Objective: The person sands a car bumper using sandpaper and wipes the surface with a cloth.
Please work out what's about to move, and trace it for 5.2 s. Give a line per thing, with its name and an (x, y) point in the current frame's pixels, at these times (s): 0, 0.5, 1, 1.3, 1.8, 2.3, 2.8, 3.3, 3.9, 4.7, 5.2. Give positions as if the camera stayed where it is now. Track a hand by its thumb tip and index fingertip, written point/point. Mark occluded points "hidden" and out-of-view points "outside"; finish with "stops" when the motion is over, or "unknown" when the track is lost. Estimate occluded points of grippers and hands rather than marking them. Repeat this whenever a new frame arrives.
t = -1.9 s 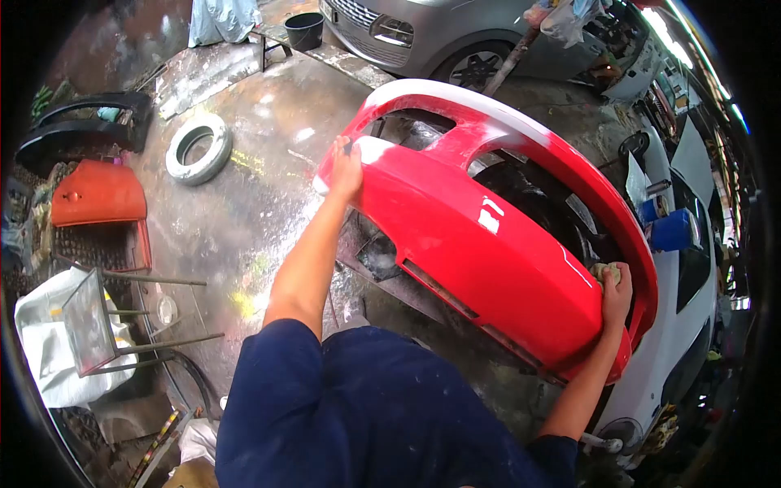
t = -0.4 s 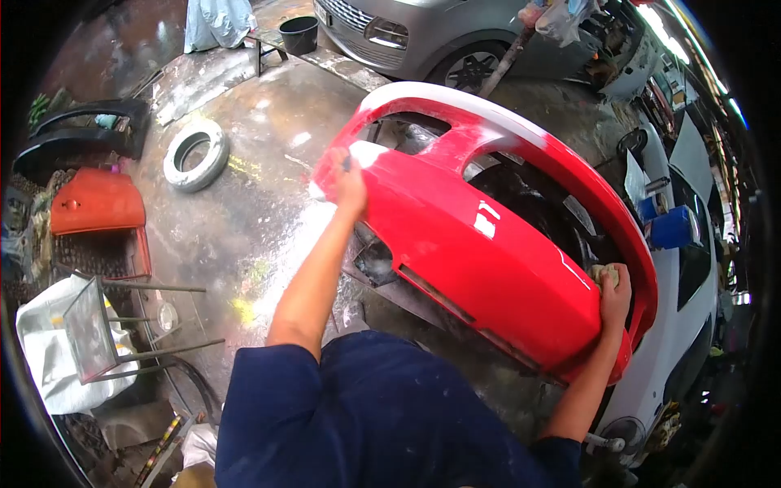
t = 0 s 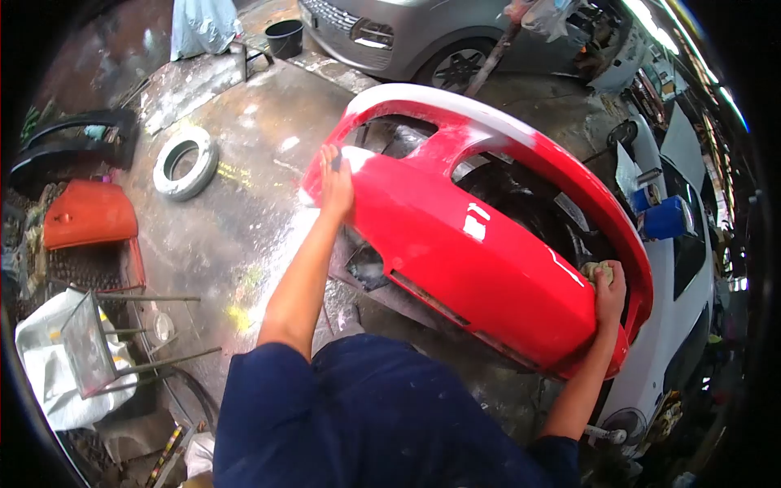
dark gray sandpaper: (336, 162) (354, 178) (356, 200) (343, 196) (398, 210) (401, 204) (433, 205) (467, 219) (370, 161) (409, 208) (478, 279)
left hand: (345, 161)/(331, 145) (365, 175)/(352, 155) (365, 193)/(348, 173) (354, 192)/(342, 178) (408, 217)/(398, 185) (409, 207)/(405, 184) (444, 212)/(444, 184) (477, 225)/(479, 200) (397, 172)/(394, 156) (423, 208)/(416, 175) (487, 284)/(494, 245)

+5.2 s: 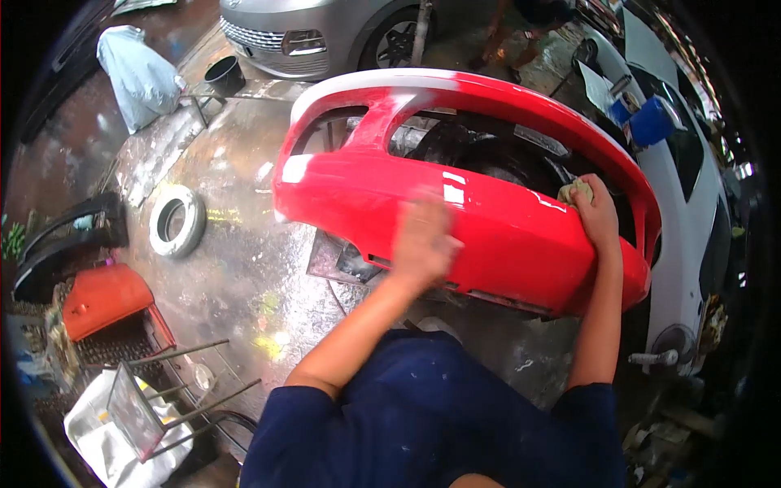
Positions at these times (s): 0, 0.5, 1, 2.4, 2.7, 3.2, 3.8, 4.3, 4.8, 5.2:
dark gray sandpaper: (439, 237) (491, 238) (303, 193) (471, 261) (518, 284) (538, 308) (558, 336) (597, 319) (626, 304) (491, 214)
light green cloth: (575, 192) (575, 192) (577, 193) (587, 191) (620, 238) (530, 342) (551, 364) (484, 322) (444, 227) (579, 227)
left hand: (452, 239)/(441, 197) (500, 246)/(478, 208) (316, 195)/(296, 182) (463, 261)/(453, 222) (506, 276)/(489, 239) (532, 355)/(535, 311) (543, 356)/(567, 315) (486, 313)/(504, 295) (451, 207)/(466, 184) (589, 208)/(596, 202)
right hand: (576, 190)/(580, 184) (574, 190)/(577, 183) (577, 191)/(579, 182) (588, 195)/(589, 187) (610, 247)/(629, 225) (551, 315)/(539, 289) (589, 331)/(574, 318) (534, 322)/(543, 303) (616, 304)/(627, 307) (447, 239)/(481, 214)

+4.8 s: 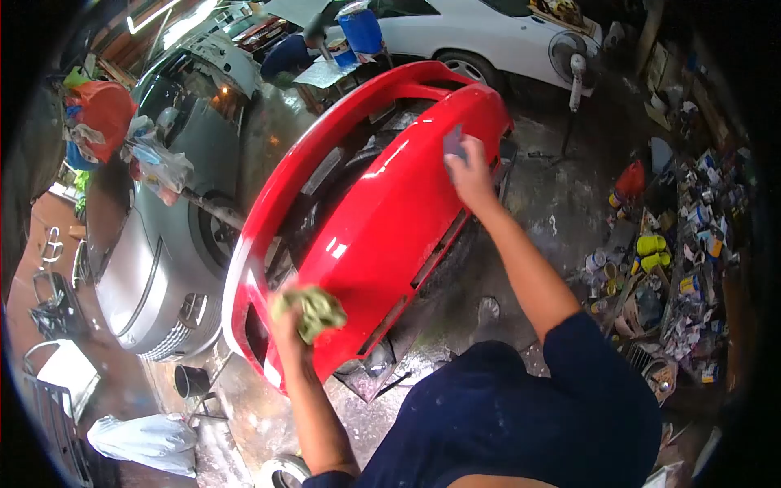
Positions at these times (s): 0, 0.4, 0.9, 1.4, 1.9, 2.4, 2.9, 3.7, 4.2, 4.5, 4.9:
dark gray sandpaper: (454, 144) (331, 263) (386, 262) (421, 237) (452, 194) (457, 188) (457, 191) (499, 145) (479, 195) (499, 161) (491, 141)
light green cloth: (312, 311) (342, 205) (341, 215) stops
left hand: (295, 305)/(292, 283) (325, 196)/(328, 183) (348, 213)/(322, 198) stops
right hand: (450, 156)/(458, 142) (340, 302)/(326, 273) (367, 300)/(373, 261) (403, 255)/(427, 225) (436, 208)/(461, 191) (445, 203)/(465, 183) (444, 213)/(464, 188) (493, 137)/(501, 137) (481, 191)/(485, 193) (501, 155)/(499, 158) (484, 139)/(492, 133)

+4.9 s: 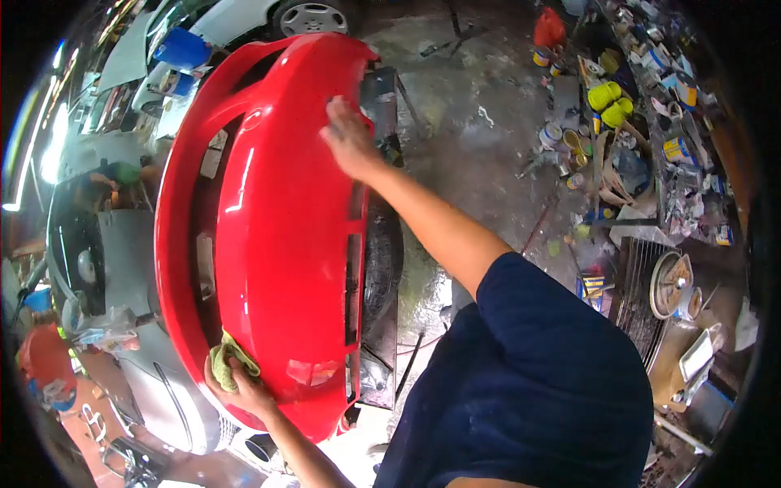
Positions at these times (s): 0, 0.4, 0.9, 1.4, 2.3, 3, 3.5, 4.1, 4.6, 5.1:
dark gray sandpaper: (338, 116) (308, 136) (259, 176) (344, 227) (340, 257) (350, 235) (336, 244) (335, 235) (357, 222) (360, 331)
right hand: (325, 125)/(337, 102) (308, 364)/(278, 337) (250, 225)/(258, 168) (326, 254)/(334, 212) (327, 277)/(341, 235) (329, 252)/(349, 218) (318, 251)/(343, 221) (314, 253)/(338, 222) (343, 224)/(351, 214) (351, 334)/(349, 322)

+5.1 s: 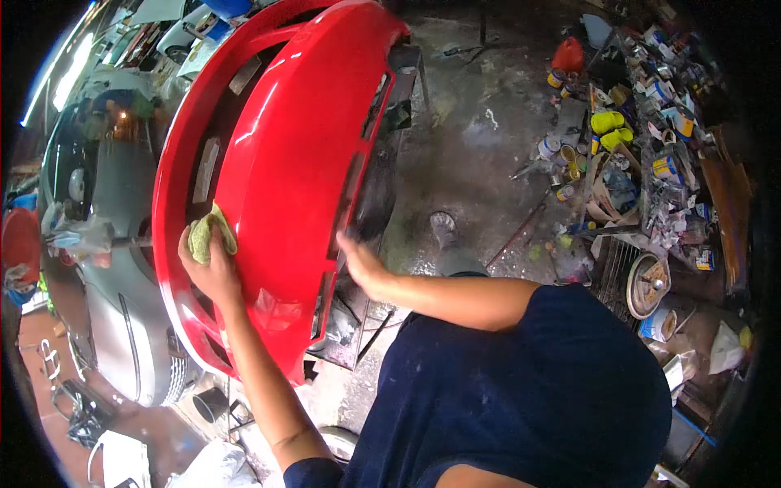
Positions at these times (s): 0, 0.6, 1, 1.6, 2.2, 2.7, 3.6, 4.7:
dark gray sandpaper: (347, 237) (315, 252) (340, 136) (224, 248) (234, 241) (367, 227) (329, 200) (330, 191)
light green cloth: (210, 235) (209, 236) (203, 240) (266, 255) (289, 188) (229, 191) (216, 187) (217, 187)
left hand: (212, 228)/(193, 227) (213, 228)/(191, 227) (205, 241)/(172, 234) (227, 238)/(232, 230) (240, 258)/(237, 242) (364, 219)/(352, 240) (322, 173)/(326, 210) (330, 165)/(328, 202)
right hand: (338, 231)/(336, 231) (322, 280)/(313, 245) (334, 138)/(327, 129) (225, 234)/(197, 222) (285, 200)/(269, 202) (227, 208)/(210, 203) (222, 197)/(204, 195) (224, 198)/(205, 195)

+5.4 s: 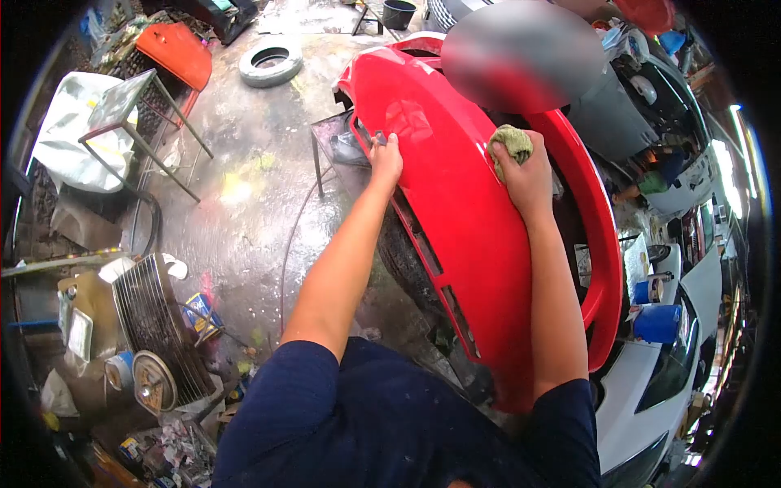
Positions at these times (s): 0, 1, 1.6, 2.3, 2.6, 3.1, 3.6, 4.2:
dark gray sandpaper: (379, 139) (357, 103) (387, 93) (405, 82) (413, 77) (427, 70) hidden hidden
light green cloth: (509, 149) (509, 141) (508, 136) (517, 137) (523, 139) (583, 245) (585, 268) (584, 270)
left hand: (392, 133)/(381, 136) (367, 92)/(357, 98) (400, 92)/(386, 75) (478, 159)/(493, 128) (424, 70)/(423, 61) (437, 74)/(440, 68) (542, 240)/(550, 225) (563, 259)/(556, 252)
right hand: (496, 145)/(515, 136) (497, 142)/(512, 126) (496, 136)/(512, 121) (507, 136)/(525, 128) (517, 134)/(538, 131) (581, 236)/(598, 242) (584, 259)/(597, 270) (584, 262)/(598, 273)

